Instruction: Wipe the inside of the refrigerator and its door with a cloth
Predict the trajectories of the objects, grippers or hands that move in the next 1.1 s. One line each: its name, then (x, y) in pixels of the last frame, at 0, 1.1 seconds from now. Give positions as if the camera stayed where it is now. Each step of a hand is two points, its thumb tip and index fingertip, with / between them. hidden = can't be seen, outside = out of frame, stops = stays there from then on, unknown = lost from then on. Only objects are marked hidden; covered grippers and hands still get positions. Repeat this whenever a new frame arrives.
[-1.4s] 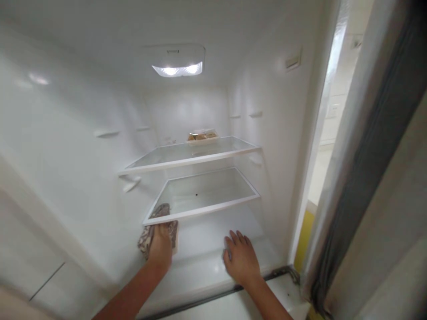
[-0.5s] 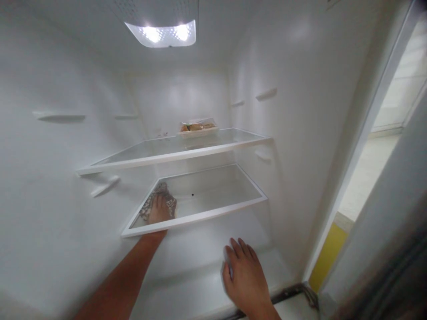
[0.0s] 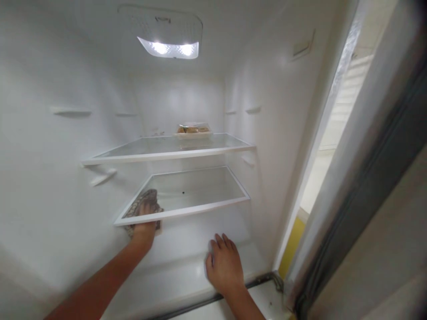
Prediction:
brown patterned cloth: (143, 212) (134, 236)
left hand: (158, 214)/(163, 211) (137, 249)/(145, 237)

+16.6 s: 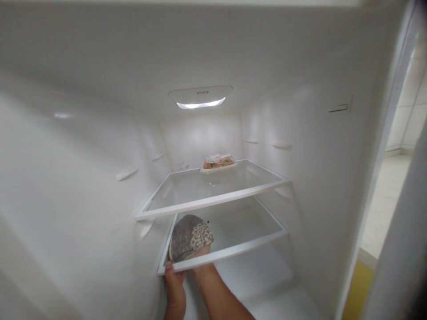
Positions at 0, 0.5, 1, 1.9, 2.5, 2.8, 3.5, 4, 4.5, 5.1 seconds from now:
brown patterned cloth: hidden hidden (317, 287) (221, 226) (228, 230) (254, 213) (191, 214) (246, 201) (250, 209) (210, 241)
left hand: (168, 260)/(174, 250) (170, 258)/(184, 245) (170, 257)/(185, 252) (172, 258)/(188, 252) (171, 257)/(185, 254) (170, 258)/(189, 252) (169, 261)/(190, 254) (171, 259)/(191, 255) (173, 259)/(191, 256) (172, 261)/(188, 256)

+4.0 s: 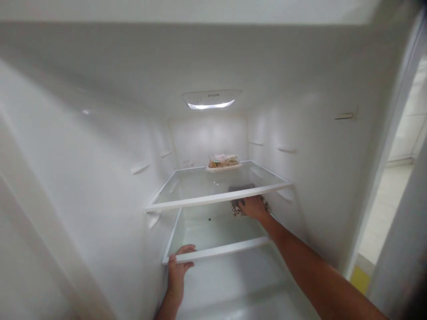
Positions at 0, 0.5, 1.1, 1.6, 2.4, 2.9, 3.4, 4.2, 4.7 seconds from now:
brown patterned cloth: (248, 201) (252, 209) (212, 236) (192, 215) (197, 245) (158, 228) (157, 228) hidden hidden
left hand: (175, 251)/(193, 249) (176, 251)/(193, 250) (175, 253)/(190, 250) (174, 254)/(189, 252) (172, 277)/(189, 279) (195, 302)/(201, 285) (189, 223)/(187, 215) unknown
right hand: (240, 202)/(242, 197) (244, 208)/(244, 202) (193, 251)/(196, 232) (176, 218)/(179, 211) (190, 284)/(180, 247) (151, 240)/(156, 212) (206, 239)/(206, 218) (263, 247)/(255, 235) (263, 247)/(254, 235)

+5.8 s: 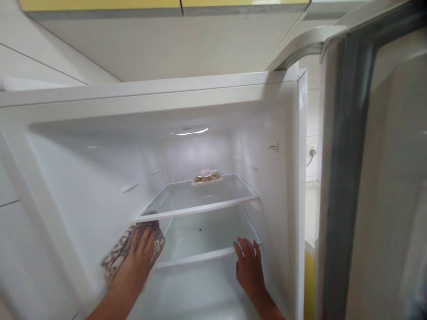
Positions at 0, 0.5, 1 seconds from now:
brown patterned cloth: (133, 249) (148, 230) (160, 214)

